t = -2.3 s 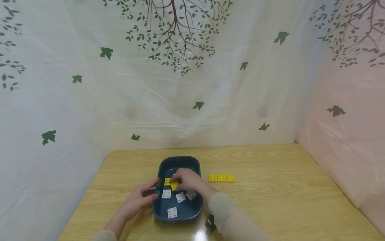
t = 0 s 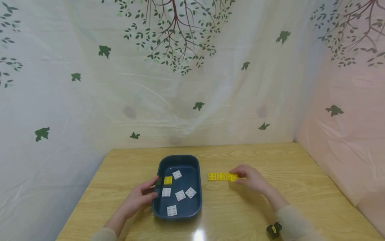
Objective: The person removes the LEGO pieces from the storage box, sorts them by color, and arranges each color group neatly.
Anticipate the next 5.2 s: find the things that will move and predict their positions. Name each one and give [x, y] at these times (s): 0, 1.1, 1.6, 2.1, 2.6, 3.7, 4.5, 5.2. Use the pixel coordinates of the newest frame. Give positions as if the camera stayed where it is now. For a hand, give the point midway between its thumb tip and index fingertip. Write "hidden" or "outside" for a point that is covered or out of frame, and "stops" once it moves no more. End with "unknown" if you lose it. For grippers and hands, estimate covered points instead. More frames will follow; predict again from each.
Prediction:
right hand: [233, 177] [239, 176] [237, 177] [237, 177] [236, 176] [192, 167] [168, 172] [167, 174]

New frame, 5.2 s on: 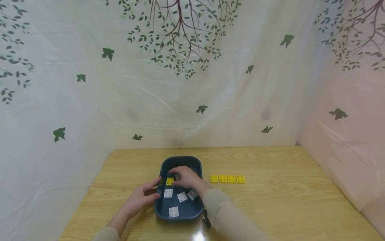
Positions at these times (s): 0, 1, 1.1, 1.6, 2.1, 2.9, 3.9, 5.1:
yellow square LEGO brick: [170, 181] [170, 185] [170, 186] [169, 186] [170, 186] [184, 179] [226, 177] [257, 180]
white square LEGO brick: [177, 176] hidden hidden hidden [177, 192] [180, 190] stops
right hand: [171, 178] [170, 185] [170, 186] [170, 186] [170, 186] [184, 178] [228, 177] [258, 179]

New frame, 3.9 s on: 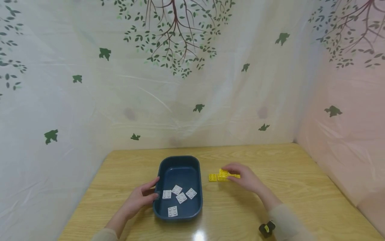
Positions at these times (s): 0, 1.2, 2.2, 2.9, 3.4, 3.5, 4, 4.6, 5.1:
yellow square LEGO brick: [224, 173] [254, 176] [253, 180] [249, 178] [245, 170] stops
right hand: [225, 173] [255, 174] [253, 179] [251, 178] [247, 169] [247, 167] [242, 166] [216, 170] [188, 178]

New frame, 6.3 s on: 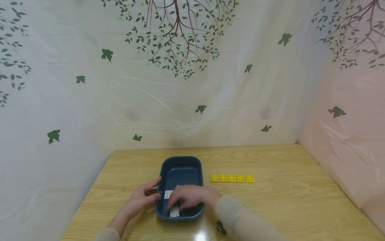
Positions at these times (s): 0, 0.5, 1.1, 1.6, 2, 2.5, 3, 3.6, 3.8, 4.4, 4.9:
white square LEGO brick: [174, 212] [175, 211] [175, 210] [172, 200] [181, 191] [201, 181] [213, 181] [215, 186] [215, 188] [214, 191] [215, 192]
right hand: [174, 210] [175, 210] [175, 209] [172, 200] [181, 192] [200, 181] [213, 182] [215, 187] [215, 189] [215, 192] [215, 192]

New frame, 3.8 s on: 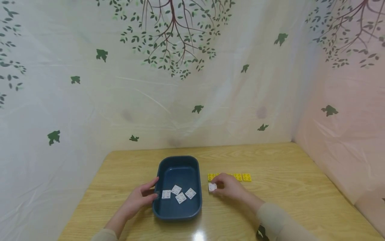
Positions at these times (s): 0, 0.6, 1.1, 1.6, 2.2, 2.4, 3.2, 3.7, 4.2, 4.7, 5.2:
white square LEGO brick: [212, 187] [212, 190] [212, 191] [212, 192] [217, 208] stops
white square LEGO brick: [166, 194] [166, 194] [166, 194] [166, 194] [166, 194] [166, 194] [166, 194] [166, 194] [166, 194] [166, 194] [164, 206]
right hand: [212, 188] [212, 191] [213, 192] [212, 192] [213, 186] [210, 183] [180, 200] [168, 205] [163, 198] [164, 200] [165, 206]

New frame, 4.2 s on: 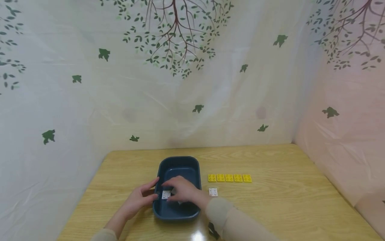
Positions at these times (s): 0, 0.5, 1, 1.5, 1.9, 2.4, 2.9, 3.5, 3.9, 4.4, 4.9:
white square LEGO brick: [166, 195] [166, 195] [168, 199] [166, 209] [169, 216] [169, 211] [174, 205] [201, 199] [222, 198] [226, 198] [226, 200]
right hand: [165, 193] [165, 195] [166, 201] [165, 206] [166, 211] [165, 205] [170, 200] [197, 194] [216, 193] [225, 195] [225, 198]

